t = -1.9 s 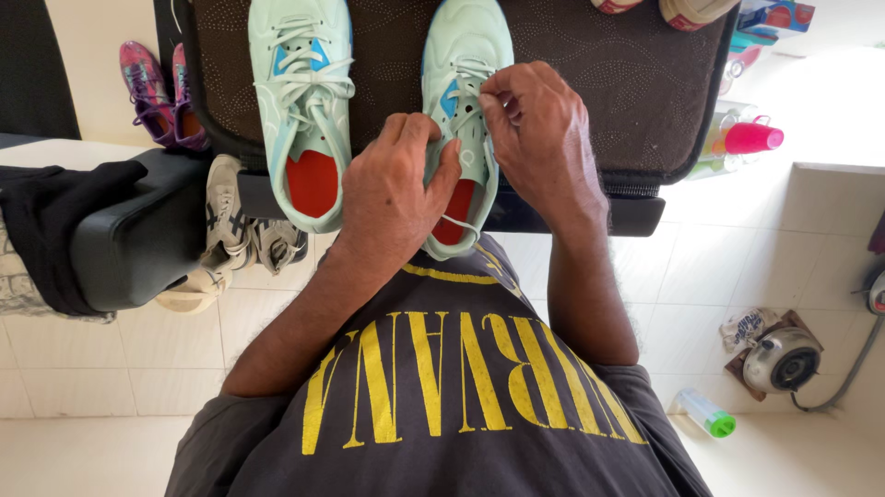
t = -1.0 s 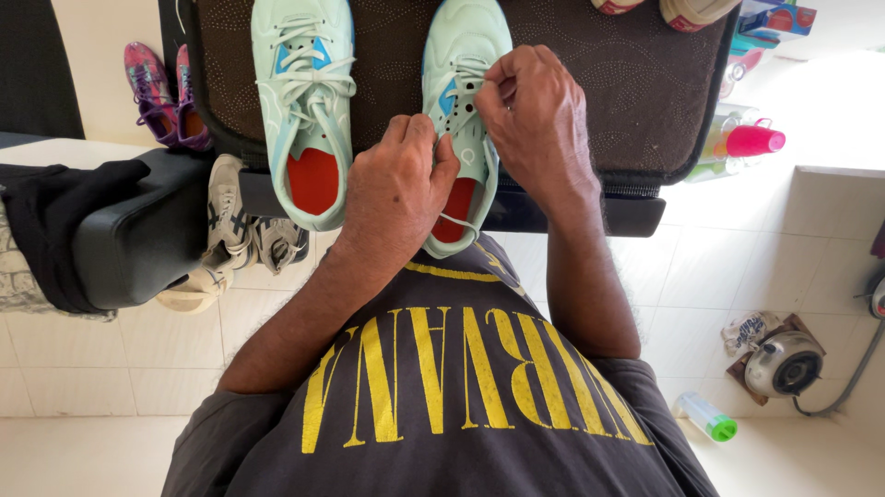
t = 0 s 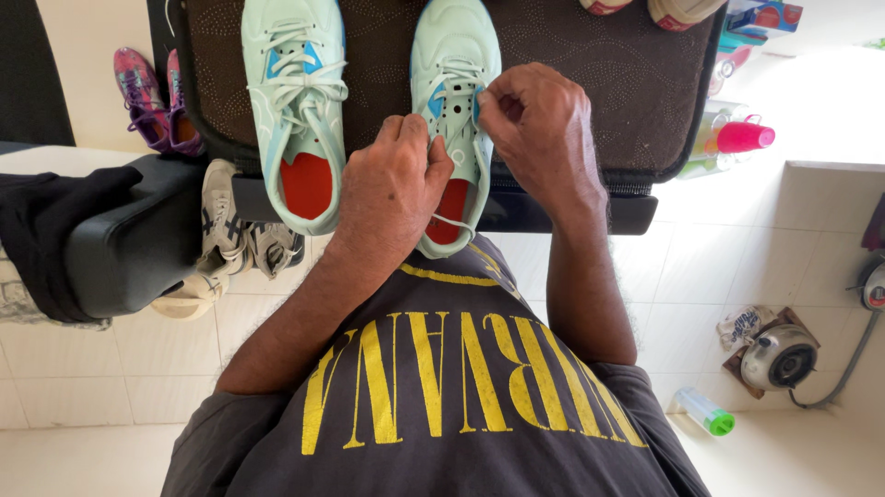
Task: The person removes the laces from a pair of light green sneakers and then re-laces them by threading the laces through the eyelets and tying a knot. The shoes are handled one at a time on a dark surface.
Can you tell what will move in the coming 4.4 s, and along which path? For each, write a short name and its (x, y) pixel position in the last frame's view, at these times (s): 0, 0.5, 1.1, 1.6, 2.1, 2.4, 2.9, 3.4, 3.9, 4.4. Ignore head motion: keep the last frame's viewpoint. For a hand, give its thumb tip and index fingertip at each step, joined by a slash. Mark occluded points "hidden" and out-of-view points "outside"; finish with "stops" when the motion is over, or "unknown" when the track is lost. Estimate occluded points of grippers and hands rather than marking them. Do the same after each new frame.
light green shoelace: (466, 99) (479, 87) (494, 84) (489, 91) (496, 88) (492, 96) (511, 83) (504, 93) (501, 85) (515, 92)
right hand: (484, 97)/(493, 103) (502, 78)/(514, 92) (543, 56)/(555, 57) (496, 104)/(503, 113) (537, 79)/(541, 85) (499, 111)/(511, 110) (559, 84)/(562, 58) (515, 100)/(523, 100) (505, 110)/(506, 85) (575, 74)/(580, 75)

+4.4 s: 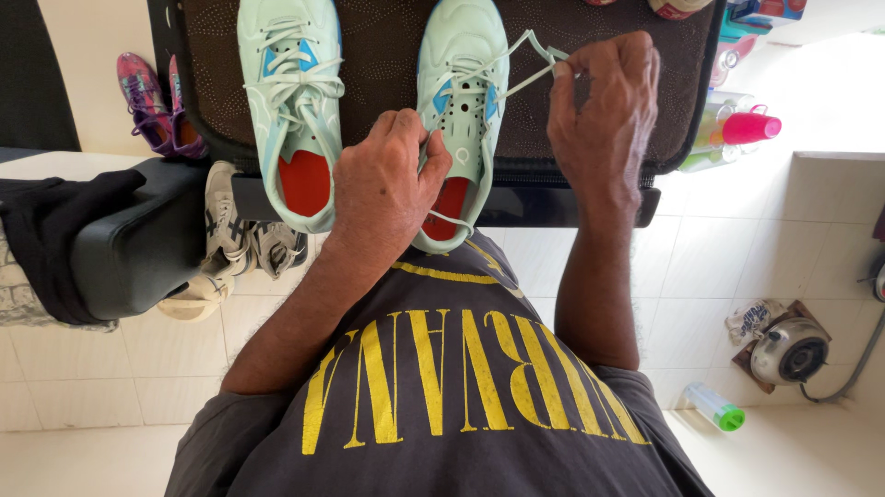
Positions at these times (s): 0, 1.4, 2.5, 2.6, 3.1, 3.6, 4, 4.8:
light green shoelace: (510, 88) (502, 103) (471, 88) (473, 76) (464, 88) (488, 76) (460, 89) (458, 94)
left hand: (440, 135)/(418, 146) (454, 146)/(425, 149) (457, 152)/(435, 116) (448, 158)/(435, 121) (442, 159)/(431, 122) (444, 161)/(435, 126) stops
right hand: (570, 69)/(576, 69) (514, 101)/(521, 110) (466, 78)/(480, 81) (485, 49)/(497, 59) (461, 96)/(462, 85) (530, 22)/(532, 24) (458, 98)/(458, 88) (462, 106)/(456, 84)

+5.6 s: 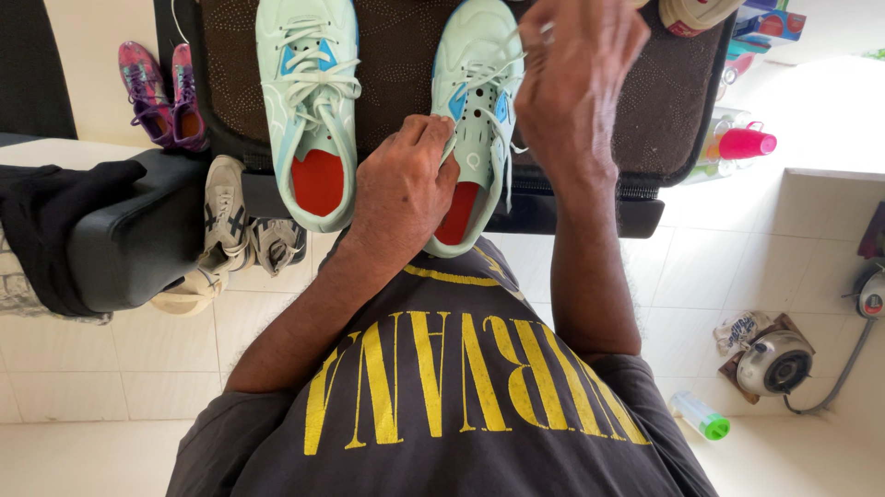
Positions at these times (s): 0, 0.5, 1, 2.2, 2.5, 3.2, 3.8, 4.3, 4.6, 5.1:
light green shoelace: (498, 83) (473, 88) (508, 76) (471, 91) (466, 98) (506, 108) (468, 156) (476, 114) (483, 115) (460, 176)
left hand: (453, 160)/(446, 125) (450, 158)/(443, 123) (447, 157)/(441, 123) (452, 154)/(446, 122) (455, 150)/(452, 119) (487, 151)/(441, 75) (454, 289)/(415, 296) (414, 212)/(424, 179) (453, 168)/(452, 134) (436, 204)/(428, 204)
right hand: (533, 22)/(537, 26) (466, 97)/(461, 80) outside (456, 86)/(458, 84) (461, 77)/(460, 80) (508, 215)/(492, 224) (541, 113)/(538, 88) (505, 65)/(508, 57) (508, 114)/(513, 98) (499, 132)/(495, 110)

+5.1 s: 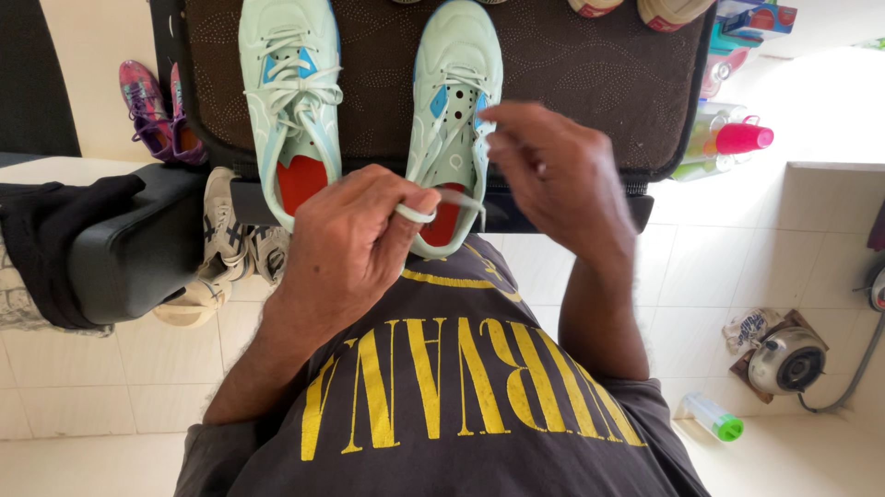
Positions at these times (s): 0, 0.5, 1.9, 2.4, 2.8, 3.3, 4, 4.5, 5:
light green shoelace: (454, 179) hidden (431, 196) (478, 153) (473, 110) stops
left hand: (429, 208)/(422, 208) (281, 398)/(383, 289) (438, 329)/(389, 316) (415, 275)/(380, 273) (384, 239)/(394, 210) (438, 178)/(436, 161) (470, 115)/(454, 118) (462, 103)/(443, 117) (459, 104)/(434, 135)
right hand: (490, 136)/(486, 115) (442, 195)/(449, 172) (508, 182)/(520, 184) (598, 216)/(583, 207) (479, 208)/(492, 181) (465, 193)/(476, 171) (489, 125)/(492, 132) (472, 157)/(490, 139) (489, 138)/(488, 136)

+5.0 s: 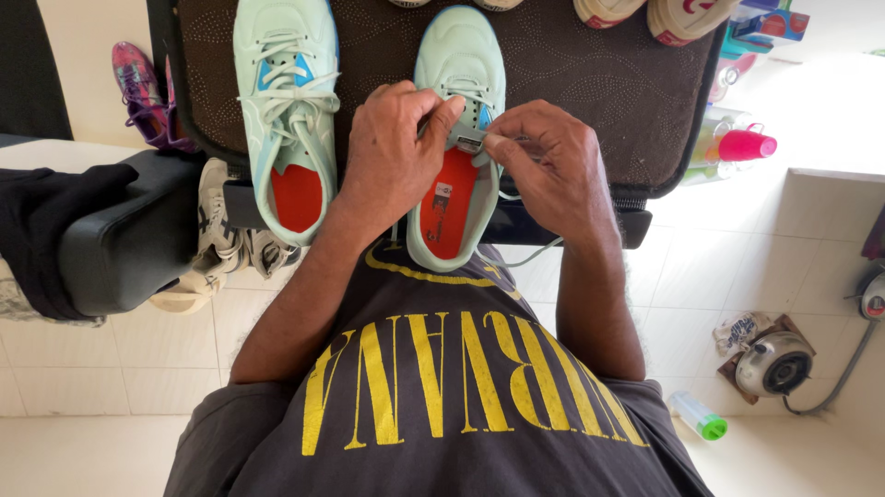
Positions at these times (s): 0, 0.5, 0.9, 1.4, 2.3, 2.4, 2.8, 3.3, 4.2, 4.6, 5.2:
light green shoelace: (484, 145) (460, 105) (456, 106) (454, 106) (458, 92) (472, 85) (460, 92) (481, 92) (482, 87) (464, 97) (470, 91)
left hand: (463, 106)/(436, 136) (465, 169)/(443, 153) (457, 173)/(423, 116) (456, 174)/(422, 113) (462, 172)/(426, 115) (464, 172)/(426, 115) (462, 173)/(426, 113) (463, 174)/(427, 115) (476, 180)/(486, 144) stops
right hand: (492, 141)/(491, 139) (464, 101)/(465, 84) (444, 87)/(455, 85) (442, 100)/(433, 84) (456, 74)/(454, 78) (476, 34)/(475, 34) (466, 73)/(447, 42) (502, 30)/(500, 29) (516, 5)/(519, 1) (462, 81)/(445, 62) (476, 46)/(478, 44)

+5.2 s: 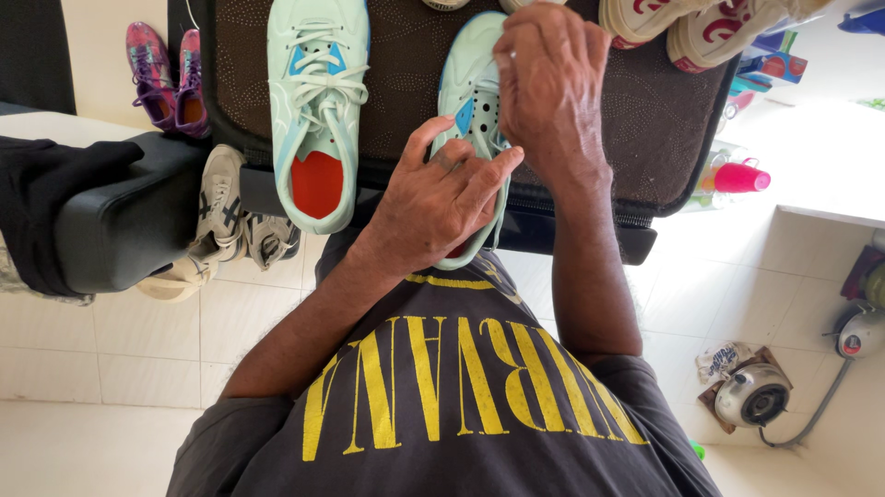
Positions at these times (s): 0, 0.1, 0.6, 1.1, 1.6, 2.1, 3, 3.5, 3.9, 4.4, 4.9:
light green shoelace: (495, 94) (502, 91) (484, 109) (488, 90) (491, 88) (490, 85) (467, 70) (466, 66) (457, 76) (465, 81) (471, 82)
left hand: (498, 185)/(517, 147) (500, 186)/(516, 148) (482, 172)/(487, 137) (469, 152)/(461, 137) (467, 64)/(458, 71) (475, 64)/(462, 39) (468, 62)/(459, 63) (461, 85)/(460, 67) (462, 92)/(453, 92) (461, 84)/(449, 92) (460, 84)/(449, 92)
right hand: (506, 51)/(507, 49) (534, 38)/(531, 38) (468, 94)/(477, 87) (488, 49)/(492, 47) (506, 63)/(508, 41) (472, 74)/(478, 78) (468, 89)/(471, 76) (460, 65)/(469, 64) (458, 82)/(462, 76) (469, 107)/(486, 104) (482, 108)/(490, 107)

